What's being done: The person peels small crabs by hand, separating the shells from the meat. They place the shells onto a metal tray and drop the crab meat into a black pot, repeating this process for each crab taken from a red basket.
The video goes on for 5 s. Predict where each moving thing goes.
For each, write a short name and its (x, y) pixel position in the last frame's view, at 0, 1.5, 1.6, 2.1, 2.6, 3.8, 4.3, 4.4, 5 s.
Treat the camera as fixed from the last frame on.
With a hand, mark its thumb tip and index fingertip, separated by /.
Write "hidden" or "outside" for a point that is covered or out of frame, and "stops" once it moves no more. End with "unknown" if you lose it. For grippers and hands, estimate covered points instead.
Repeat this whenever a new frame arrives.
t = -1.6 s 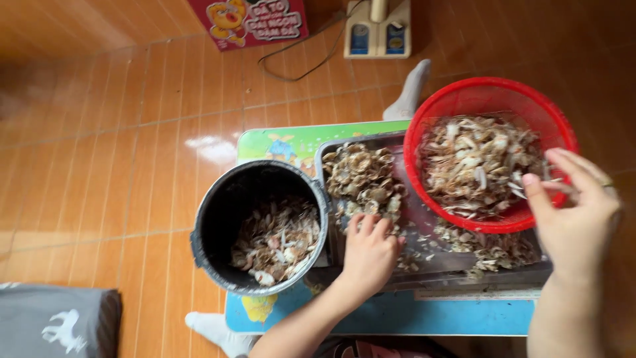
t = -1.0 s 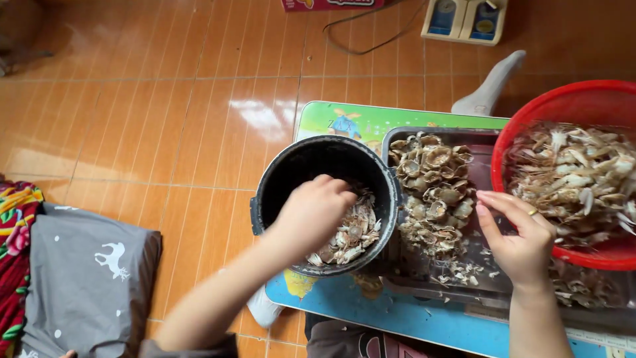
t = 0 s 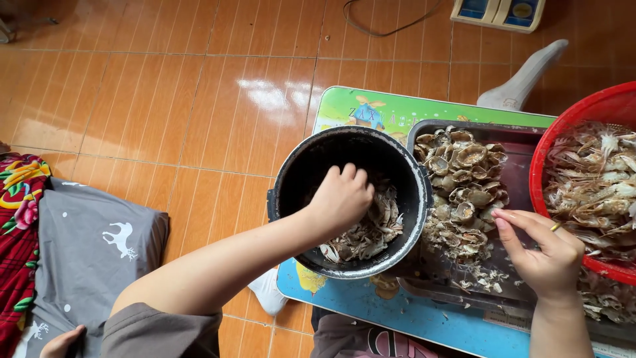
small crab: hidden (548, 255) (541, 246) (529, 239) (515, 240) (526, 232) stops
left hand: (354, 203)/(356, 194) (559, 268)/(555, 254) (536, 258)/(534, 246) (523, 236)/(521, 220) (513, 231)/(511, 228) (522, 242)/(528, 228) (518, 245)/(514, 233) (517, 244)/(515, 232) (475, 211)/(474, 209)
right hand: (500, 216)/(502, 213) (527, 254)/(532, 236) (526, 252)/(532, 240) (531, 250)/(529, 235) (510, 250)/(511, 234) (521, 244)/(523, 226) (515, 243)/(520, 233) (514, 243)/(518, 232) (539, 240)/(539, 225)

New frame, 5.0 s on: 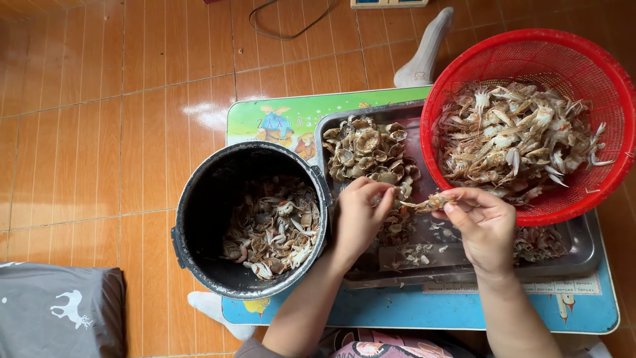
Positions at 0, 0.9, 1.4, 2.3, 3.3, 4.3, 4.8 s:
small crab: (435, 203) (429, 212) (429, 214) (425, 214) (419, 215) (419, 216) (431, 208)
left hand: (391, 192)/(392, 190) (420, 223)/(415, 214) (404, 203)/(396, 203) (403, 206)/(400, 202) (401, 203)/(394, 204) (404, 203)/(400, 202) (419, 219)/(417, 208)
right hand: (449, 205)/(446, 191) (440, 213)/(436, 201) (441, 213)/(439, 198) (441, 212)/(438, 201) (437, 213)/(436, 202) (435, 213)/(433, 205) (445, 205)/(441, 198)

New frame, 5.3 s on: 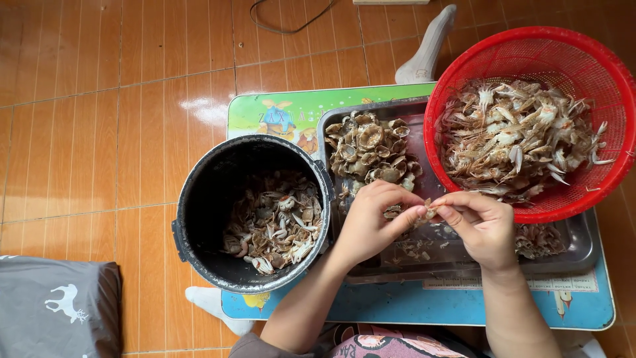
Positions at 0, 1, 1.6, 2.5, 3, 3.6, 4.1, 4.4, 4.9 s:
small crab: (428, 210) (505, 193) hidden hidden hidden hidden hidden hidden hidden
left hand: (421, 213)/(417, 207) (414, 218)/(416, 193) (405, 237)/(429, 205) (293, 200)/(291, 190) (422, 236)/(430, 203) (406, 209)/(412, 201) (418, 223)/(418, 208) (413, 218)/(410, 205) (415, 224)/(410, 213)
right hand: (442, 209)/(439, 203) (531, 190)/(529, 189) (506, 173)/(516, 156) (421, 186)/(421, 185) (427, 223)/(426, 205) (444, 216)/(429, 209) (433, 218)/(431, 204) (428, 215)/(428, 202) (424, 219)/(428, 208)

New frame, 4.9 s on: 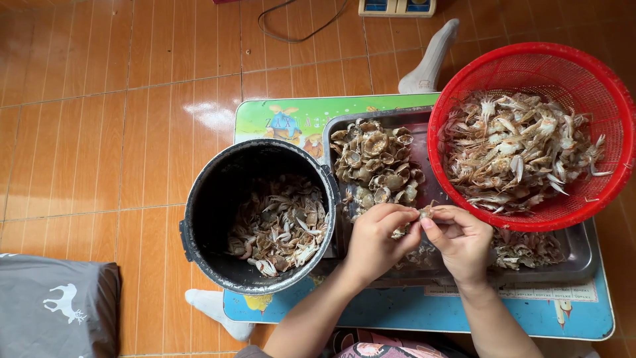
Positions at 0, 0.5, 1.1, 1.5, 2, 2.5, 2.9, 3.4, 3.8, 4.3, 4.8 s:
left hand: (420, 226)/(414, 215) (394, 193)/(399, 190) (414, 213)/(416, 201) (407, 208)/(409, 208) (425, 235)/(416, 216) (417, 224)/(412, 221) (394, 210)/(400, 199) (417, 221)/(408, 215) (403, 209)/(400, 205) (416, 218)/(412, 213) (432, 233)/(411, 218)
right hand: (428, 222)/(432, 211) (440, 212)/(436, 202) (439, 218)/(435, 208) (441, 218)/(435, 210) (439, 220)/(437, 211) (440, 222)/(437, 215) (441, 214)/(439, 206) (427, 218)/(425, 212) (439, 212)/(439, 204) (441, 211)/(441, 201) (442, 207)/(444, 199)

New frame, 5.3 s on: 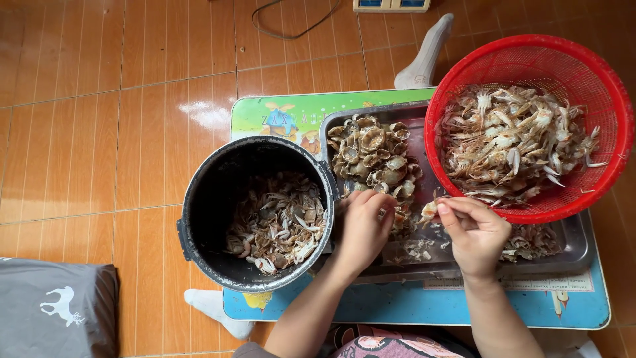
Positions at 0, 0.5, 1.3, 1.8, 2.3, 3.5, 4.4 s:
small crab: (429, 211) (423, 217) (515, 112) hidden hidden hidden hidden
small crab: hidden hidden hidden hidden hidden (282, 210) (428, 212)
left hand: (394, 206)/(395, 200) (403, 209)/(397, 210) (415, 239)/(419, 222) (378, 259)/(390, 227) (260, 208)/(269, 195) (283, 220)/(286, 204) (421, 222)/(420, 212)
right hand: (443, 207)/(445, 199) (434, 214)/(435, 207) (531, 105)/(534, 94) (410, 189)/(411, 169) (415, 188)/(414, 184) (411, 188)/(410, 186) (431, 216)/(428, 200)

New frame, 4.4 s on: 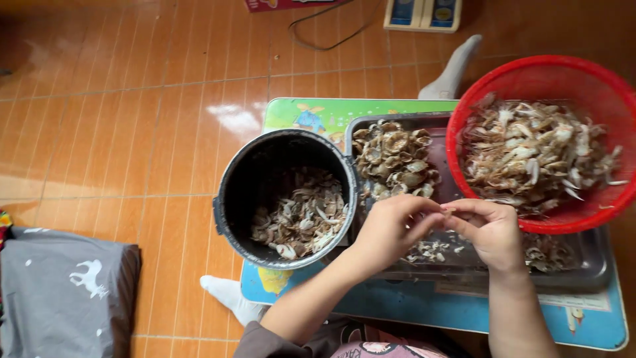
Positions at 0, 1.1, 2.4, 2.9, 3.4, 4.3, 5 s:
small crab: (444, 213) (427, 219) (428, 204) (427, 206) (425, 210) (426, 217) (433, 214)
left hand: (438, 219)/(438, 210) (422, 221)/(420, 217) (426, 216)/(424, 205) (422, 218)/(422, 206) (409, 207)/(414, 203) (419, 216)/(419, 212) (429, 225)/(424, 213)
right hand: (447, 220)/(445, 204) (432, 228)/(433, 218) (438, 218)/(440, 202) (431, 220)/(430, 201) (435, 223)/(433, 203) (436, 223)/(435, 210) (444, 218)/(443, 206)

